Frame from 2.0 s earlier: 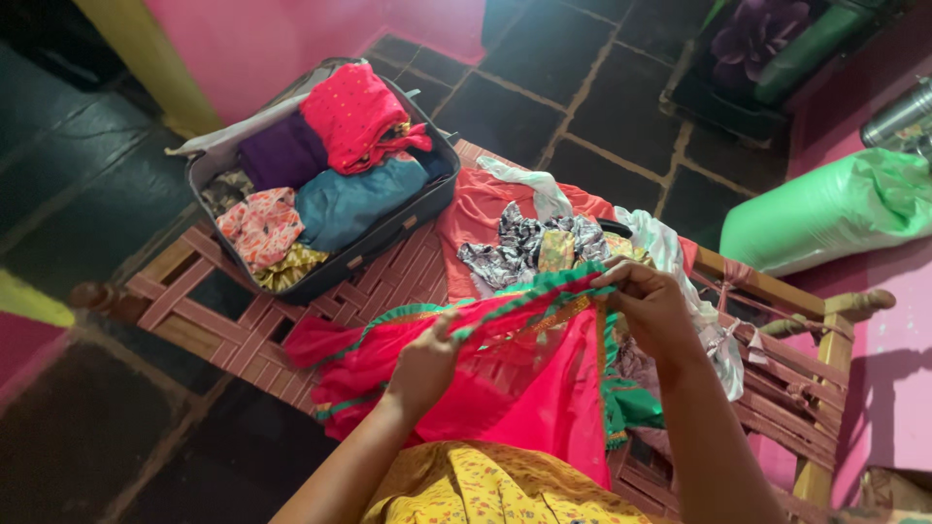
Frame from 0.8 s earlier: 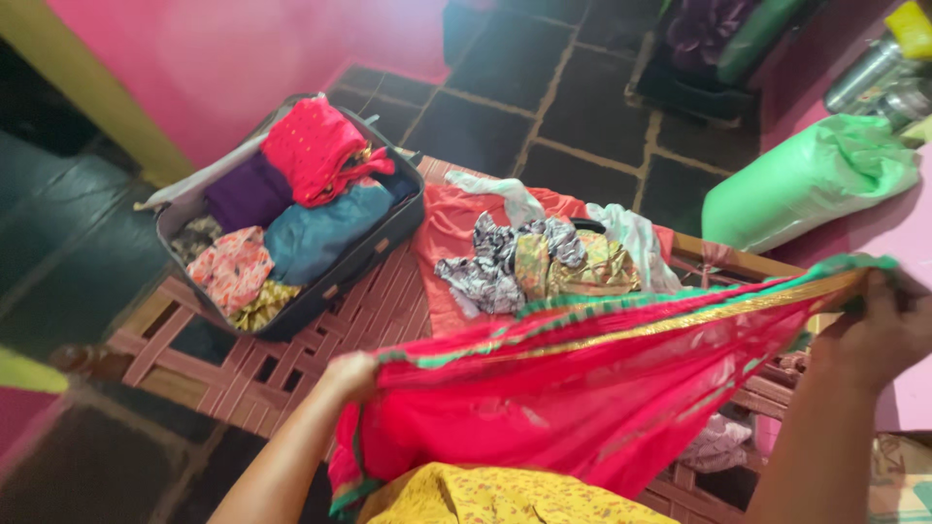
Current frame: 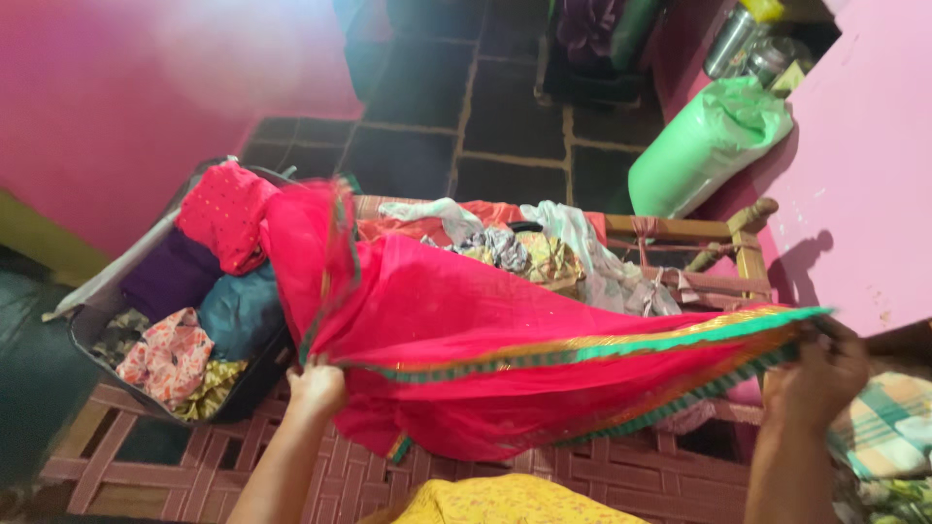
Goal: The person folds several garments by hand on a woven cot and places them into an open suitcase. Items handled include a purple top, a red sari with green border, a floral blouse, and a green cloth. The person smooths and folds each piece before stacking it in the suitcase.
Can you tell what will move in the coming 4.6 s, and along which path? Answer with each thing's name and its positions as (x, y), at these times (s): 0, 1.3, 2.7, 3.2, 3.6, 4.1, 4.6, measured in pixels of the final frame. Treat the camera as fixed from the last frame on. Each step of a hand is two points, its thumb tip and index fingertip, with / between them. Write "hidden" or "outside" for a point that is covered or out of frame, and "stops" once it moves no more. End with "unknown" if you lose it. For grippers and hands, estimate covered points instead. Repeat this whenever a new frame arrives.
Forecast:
red sari with green and gold border: (495, 349) (404, 401) (390, 415) (410, 425) (468, 387) (487, 383) (506, 381)
left hand: (348, 379)/(342, 362) (413, 388)/(415, 361) (390, 357)/(395, 350) (433, 391)/(433, 363) (366, 343)/(366, 331) (465, 389)/(455, 371) (483, 398)/(486, 377)
right hand: (810, 328)/(825, 318) (508, 346)/(505, 329) (516, 393)/(514, 375) (496, 413)/(486, 398) (645, 355)/(637, 332) (654, 344)/(649, 320) (674, 325)/(678, 309)

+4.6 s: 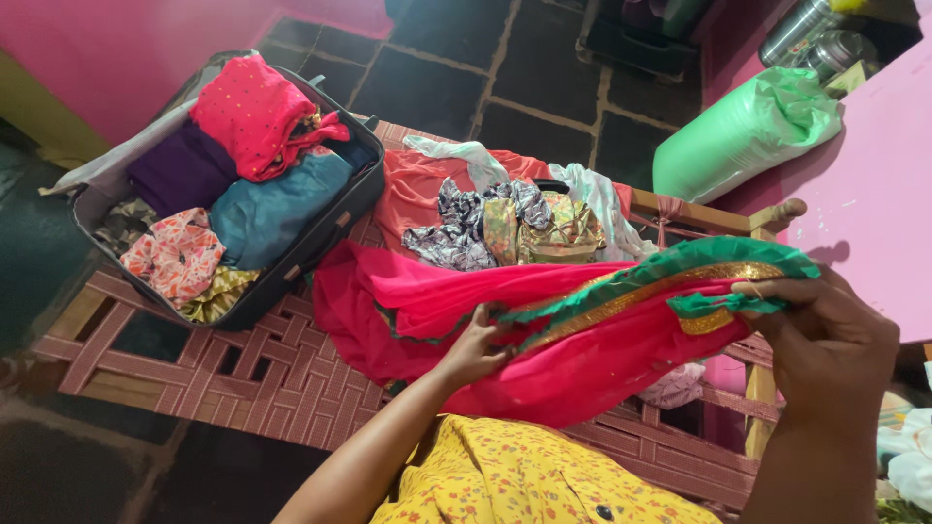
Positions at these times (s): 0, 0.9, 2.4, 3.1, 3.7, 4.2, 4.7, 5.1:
red sari with green and gold border: (546, 335) (560, 339) (551, 378) (471, 374) (489, 329) (523, 333) (511, 347) (495, 353)
left hand: (510, 349)/(515, 329) (519, 354)/(519, 327) (416, 348)/(417, 345) (532, 340)/(521, 311) (427, 294)/(435, 261) (377, 338)/(375, 329) (358, 253)/(356, 248) (331, 251)/(330, 245)
right hand: (748, 306)/(758, 291) (776, 306)/(785, 285) (735, 360)/(726, 356) (548, 350)/(535, 327) (648, 297)/(654, 270) (782, 308)/(814, 287) (784, 354)/(812, 333) (779, 371)/(804, 352)

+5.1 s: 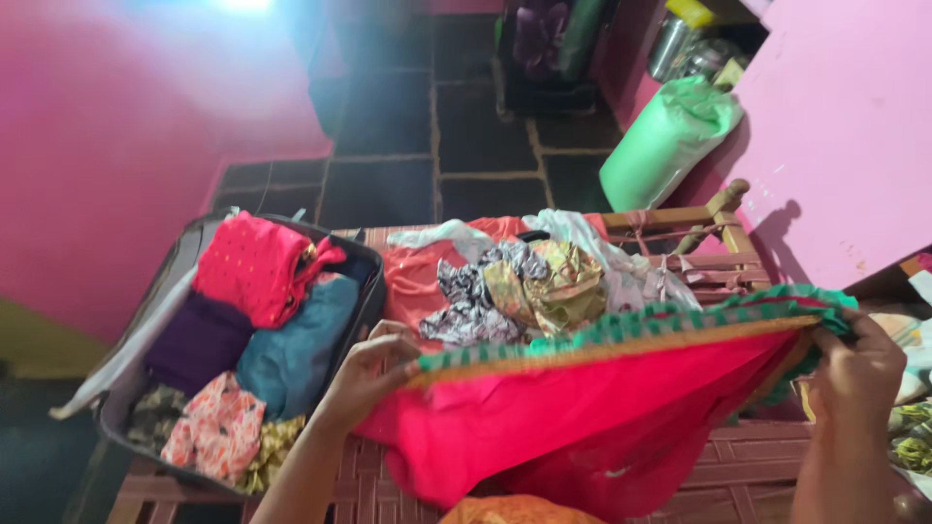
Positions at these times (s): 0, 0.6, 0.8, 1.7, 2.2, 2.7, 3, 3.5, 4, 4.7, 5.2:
red sari with green and gold border: (590, 408) (592, 418) (583, 421) (613, 361) (473, 417) (503, 442) (503, 441) (512, 439) (561, 395) (546, 410) (556, 269)
left hand: (422, 371)/(415, 365) (409, 394)/(399, 396) (408, 387)/(396, 374) (409, 446)/(416, 440) (369, 463)/(365, 445) (483, 419)/(488, 408) (485, 425)/(488, 412) (461, 444)/(463, 424) (443, 444)/(444, 431) (378, 393)/(372, 386) (338, 214)/(334, 200)
right hand: (821, 330)/(832, 307) (827, 331)/(838, 315) (825, 331)/(839, 316) (676, 105)/(683, 91) (523, 314)/(530, 308) (505, 403)/(502, 397) (500, 420)/(499, 406) (535, 390)/(525, 375) (703, 308)/(704, 299) (765, 320)/(769, 305) (784, 187)/(778, 179)

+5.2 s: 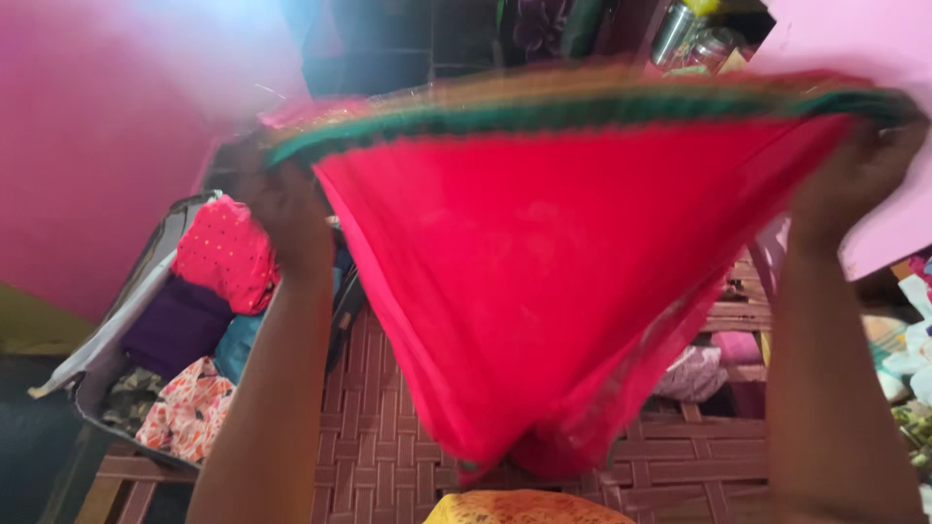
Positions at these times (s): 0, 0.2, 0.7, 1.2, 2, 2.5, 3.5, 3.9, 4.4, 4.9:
red sari with green and gold border: (539, 262) (561, 214) (526, 302) (522, 340) (552, 337) (570, 387) (545, 359) (534, 352) (581, 353) (594, 353)
left hand: (311, 197)/(306, 182) (376, 313)/(379, 299) (381, 272)/(384, 256) (417, 501)/(422, 495) (323, 428)/(326, 409) (478, 287)/(484, 274) (573, 389)/(560, 360) (612, 413)/(588, 380) (554, 443)/(533, 428) (544, 414)/(520, 385)
right hand: (788, 183)/(782, 174) (766, 252)/(766, 246) (722, 226)/(730, 227) (704, 369)/(698, 361) (825, 331)/(812, 320) (657, 368)/(637, 363) (619, 313)/(599, 300) (619, 290)/(611, 278) (661, 267)/(660, 249) (675, 281)/(671, 261)

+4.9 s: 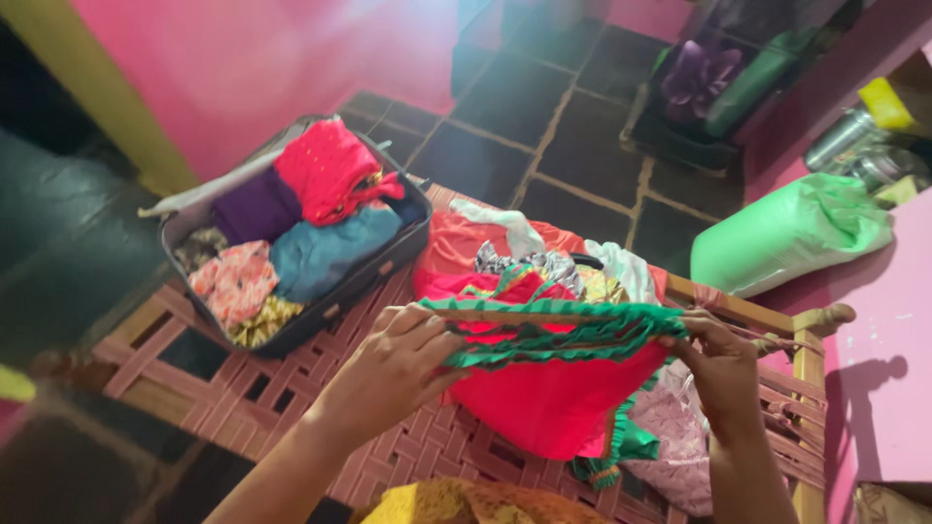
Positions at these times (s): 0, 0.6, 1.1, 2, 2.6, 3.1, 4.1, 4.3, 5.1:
red sari with green and gold border: (546, 364) (508, 343) (449, 330) (387, 357) (361, 358) (344, 329) (341, 316) (318, 301) (360, 233)
left hand: (466, 382)/(457, 347) (488, 358)/(484, 312) (301, 336)/(311, 300) (208, 374)/(235, 339) (187, 417)/(205, 391) (130, 303)/(135, 269) (135, 234)/(121, 209) (163, 193)/(160, 172) (270, 87)/(256, 75)
right hand: (664, 343)/(667, 323) (493, 350)/(510, 317) (483, 400)/(492, 372) (456, 411)/(456, 385) (375, 315)/(349, 287) (449, 331)/(445, 322) (488, 359)/(488, 353) (465, 403)/(469, 390) (514, 347)/(516, 348)

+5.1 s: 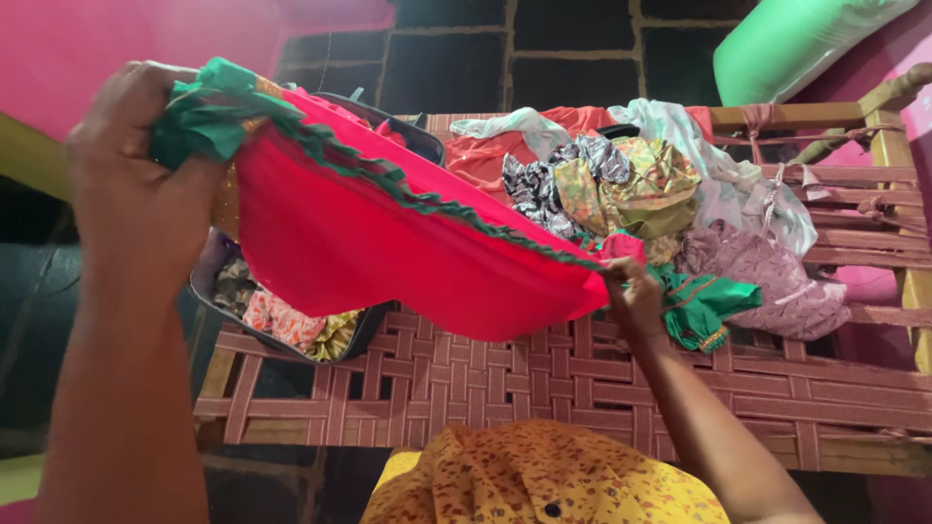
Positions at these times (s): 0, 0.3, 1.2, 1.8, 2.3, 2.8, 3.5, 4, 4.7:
red sari with green and gold border: (408, 233) (385, 229) (545, 213) (608, 319) (634, 303) (650, 309) (629, 286) (635, 310) (642, 284)
left hand: (241, 124)/(217, 115) (248, 110)/(230, 72) unknown
right hand: (603, 271)/(604, 270) (548, 310)/(559, 281) (627, 382)/(608, 371) (670, 315)/(655, 308) (739, 236)/(717, 229) (788, 201)/(772, 196) (767, 216)/(751, 212) (740, 240)/(726, 235) (797, 229)/(789, 213)

